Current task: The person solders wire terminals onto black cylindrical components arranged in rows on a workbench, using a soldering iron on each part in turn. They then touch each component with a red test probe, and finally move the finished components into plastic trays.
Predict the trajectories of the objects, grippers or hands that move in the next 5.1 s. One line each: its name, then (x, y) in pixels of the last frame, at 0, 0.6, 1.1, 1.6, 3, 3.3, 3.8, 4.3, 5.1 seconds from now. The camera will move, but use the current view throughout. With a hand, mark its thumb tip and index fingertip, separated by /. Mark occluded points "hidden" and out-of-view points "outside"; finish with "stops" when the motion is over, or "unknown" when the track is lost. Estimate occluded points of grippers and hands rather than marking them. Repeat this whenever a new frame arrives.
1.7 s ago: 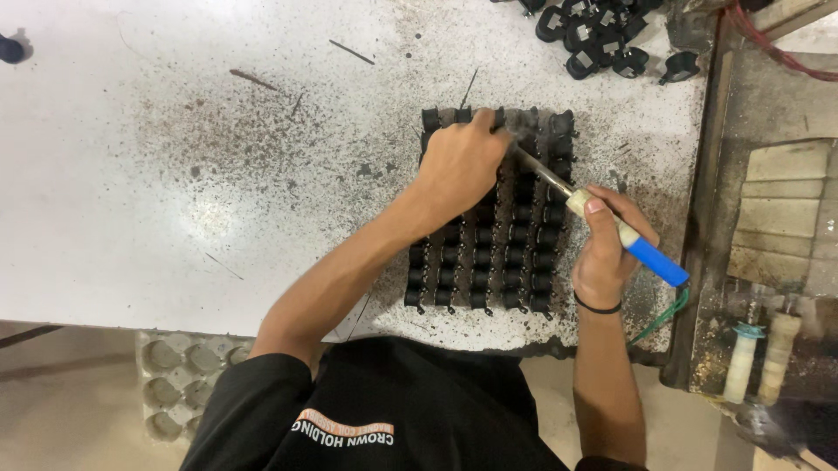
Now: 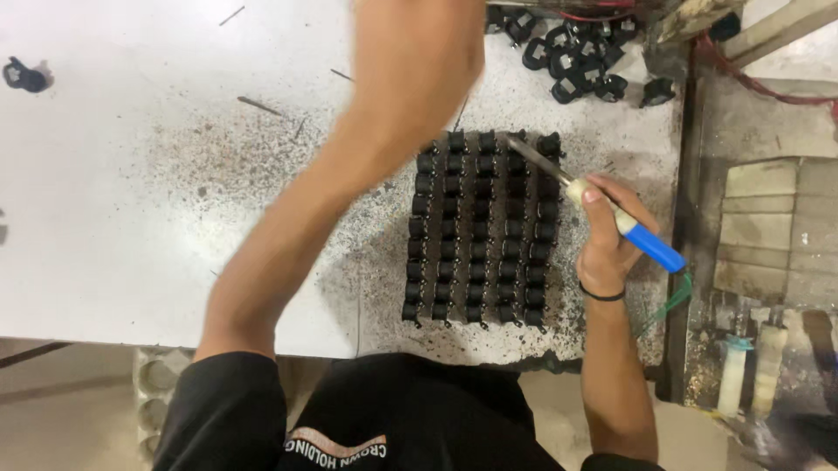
soldering iron with blue and cream handle: (600, 207) (583, 223) (580, 238) (560, 263) (566, 233) (559, 228) (564, 219) (566, 219) (588, 219)
thin solder wire: hidden (397, 270) (402, 293) (381, 318) (375, 267) (380, 265) (387, 259) (397, 248) (396, 237)
right hand: (592, 192)/(595, 178) (573, 211)/(575, 199) (574, 226)/(574, 217) (552, 250)/(553, 239) (558, 216)/(554, 204) (550, 214)/(548, 203) (559, 203)/(554, 195) (562, 203)/(559, 194) (581, 207)/(578, 195)

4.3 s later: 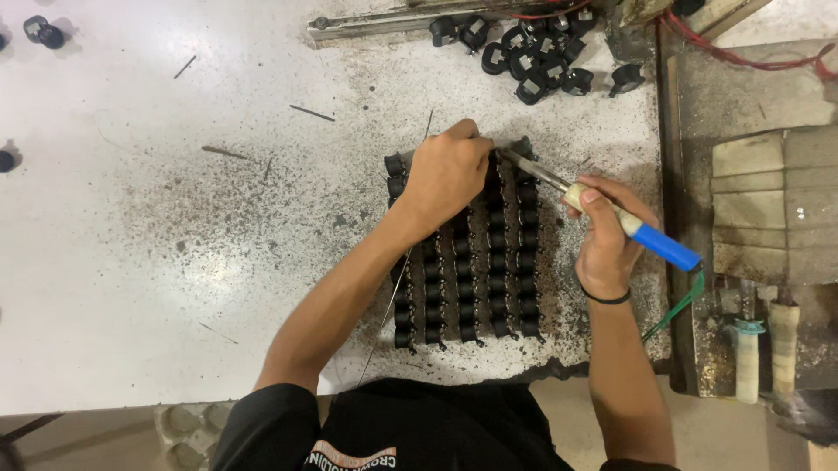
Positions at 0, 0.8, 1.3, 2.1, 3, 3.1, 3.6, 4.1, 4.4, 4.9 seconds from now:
soldering iron with blue and cream handle: (602, 211) (631, 206) (601, 217) (606, 198) (603, 187) (600, 187) (605, 225) (606, 208) stops
thin solder wire: (401, 272) (397, 260) (402, 275) (402, 262) (406, 246) (406, 245) (400, 259) (403, 266) (402, 259) (404, 258)
left hand: (482, 155)/(483, 155) (484, 146)/(482, 141) (482, 164)/(488, 158) (484, 153)/(486, 148) (485, 140)/(487, 136) (485, 138)/(486, 133) (477, 151)/(483, 130) (490, 163)/(491, 155) (483, 161)/(489, 155) (484, 157)/(489, 150)
right hand: (595, 192)/(588, 181) (619, 193)/(612, 179) (594, 202)/(589, 189) (596, 184)/(590, 172) (597, 173)/(591, 161) (595, 174)/(589, 162) (607, 208)/(604, 193) (599, 197)/(591, 184) stops

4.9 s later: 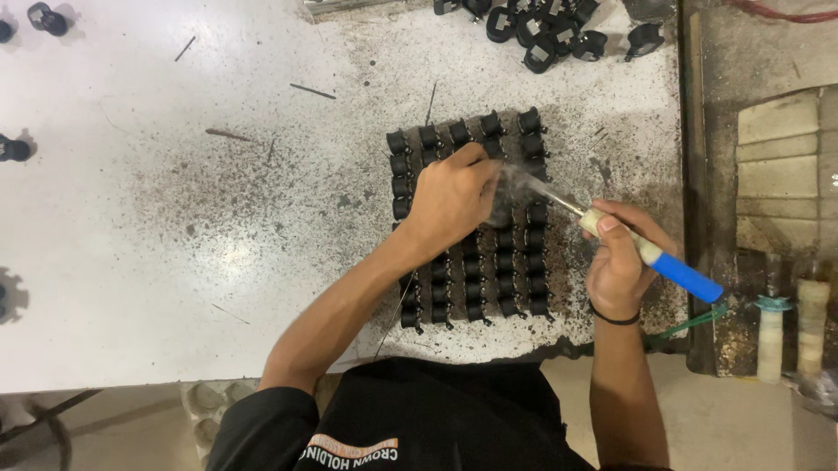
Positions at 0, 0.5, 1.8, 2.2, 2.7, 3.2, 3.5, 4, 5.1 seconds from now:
soldering iron with blue and cream handle: (615, 233) (645, 243) (617, 256) (613, 255) (621, 281) (617, 276) (618, 276) (617, 279) (601, 323)
thin solder wire: (407, 287) (405, 285) (403, 296) (403, 296) (391, 321) (389, 331) (385, 332) hidden hidden
left hand: (490, 178)/(495, 171) (487, 172)/(488, 160) (493, 196)/(492, 192) (490, 192)/(491, 188) (483, 200)/(487, 189) (495, 220)/(501, 208) (491, 223)/(500, 210) (494, 219)/(499, 210) (490, 244)/(501, 229)
right hand: (614, 221)/(607, 206) (642, 234)/(637, 217) (609, 245)/(608, 228) (601, 244)/(601, 226) (623, 269)/(620, 254) (612, 269)/(608, 251) (614, 266)/(608, 250) (611, 273)/(608, 254) (589, 313)/(592, 295)

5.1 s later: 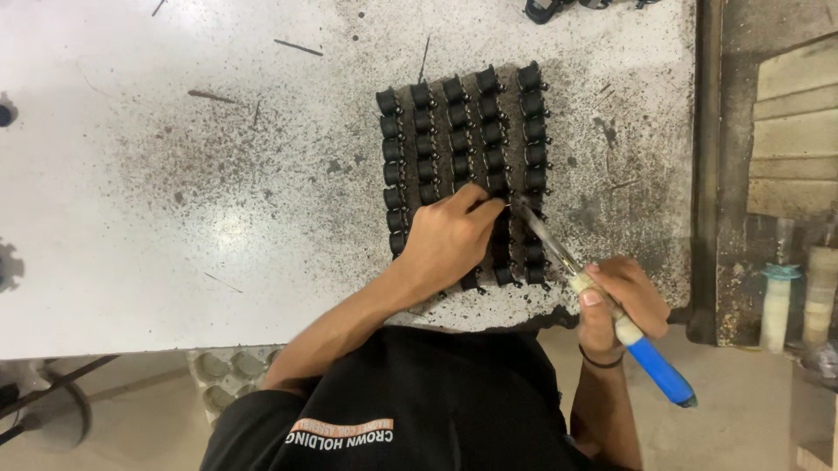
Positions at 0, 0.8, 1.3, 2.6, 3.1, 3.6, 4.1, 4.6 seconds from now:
soldering iron with blue and cream handle: (602, 301) (613, 288) (606, 295) (600, 270) (634, 250) (596, 335) (622, 307) (621, 311)
left hand: (490, 219)/(501, 204) (494, 215)/(501, 205) (487, 217)/(492, 211) (482, 196)/(493, 179) (480, 193)/(486, 181) (483, 247)/(494, 228) (485, 256)/(500, 228) (483, 256)/(496, 231)
right hand: (590, 291)/(594, 272) (615, 277)/(611, 262) (604, 285)/(604, 266) (592, 261)/(595, 242) (624, 248)/(620, 233) (585, 324)/(589, 303) (627, 300)/(617, 283) (622, 299)/(614, 287)

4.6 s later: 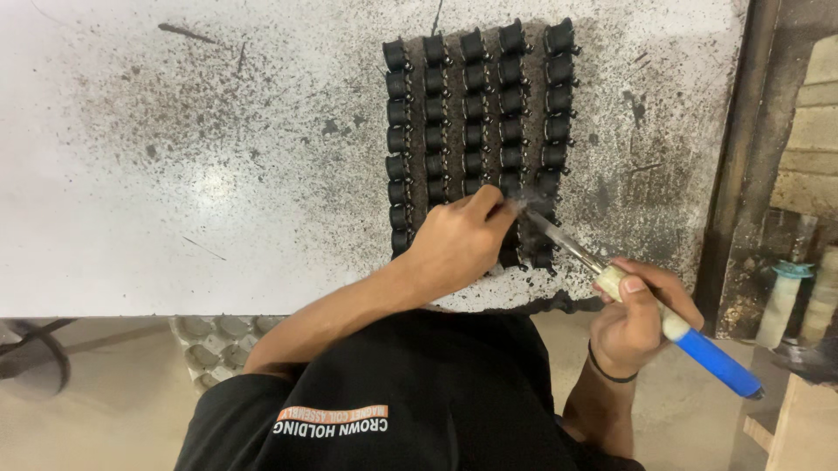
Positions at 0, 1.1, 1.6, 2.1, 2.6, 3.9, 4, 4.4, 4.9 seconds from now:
soldering iron with blue and cream handle: (632, 296) (676, 333) (620, 353) (641, 331) (638, 346) (641, 379) (636, 382) (628, 380) (628, 384)
left hand: (494, 231)/(510, 206) (499, 232)/(501, 220) (498, 262)/(513, 238) (500, 266)/(515, 241) (504, 259)/(515, 244) (504, 292)/(515, 265) (500, 292)/(515, 264) (492, 296)/(514, 273) (496, 293)/(518, 273)
right hand: (636, 284)/(627, 271) (671, 319)/(664, 297) (609, 333)/(612, 310) (646, 317)/(635, 301) (633, 326)/(632, 307) (642, 365)/(647, 346) (629, 365)/(630, 341) (620, 361)/(625, 344) (622, 362)/(628, 345)

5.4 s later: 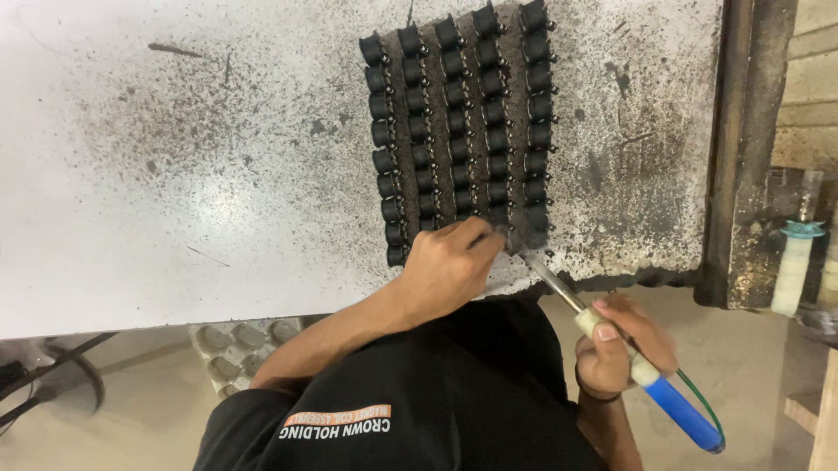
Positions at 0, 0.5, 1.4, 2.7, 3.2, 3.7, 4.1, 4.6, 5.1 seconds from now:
soldering iron with blue and cream handle: (615, 344) (663, 336) (598, 329) outside stops
white soldering iron with teal collar: (800, 239) (800, 239) (800, 239) (800, 239) (800, 239) (800, 239) (792, 242) (706, 328) (671, 232)
thin solder wire: hidden hidden hidden (554, 373) (541, 370) (543, 366) (476, 435) (672, 357) (655, 268)
left hand: (484, 257)/(497, 241) (488, 248)/(492, 235) (484, 235)/(501, 213) (512, 355)/(538, 356) (511, 372)/(533, 363) (520, 364)/(535, 360) (483, 388)/(500, 405) (650, 348)/(660, 345) (661, 283)/(672, 286)
right hand: (615, 324)/(614, 306) (660, 327)/(662, 313) (573, 309)/(581, 291) outside/(681, 448) outside outside (783, 256)/(825, 257) (695, 334)/(725, 334) (575, 337)/(634, 295)

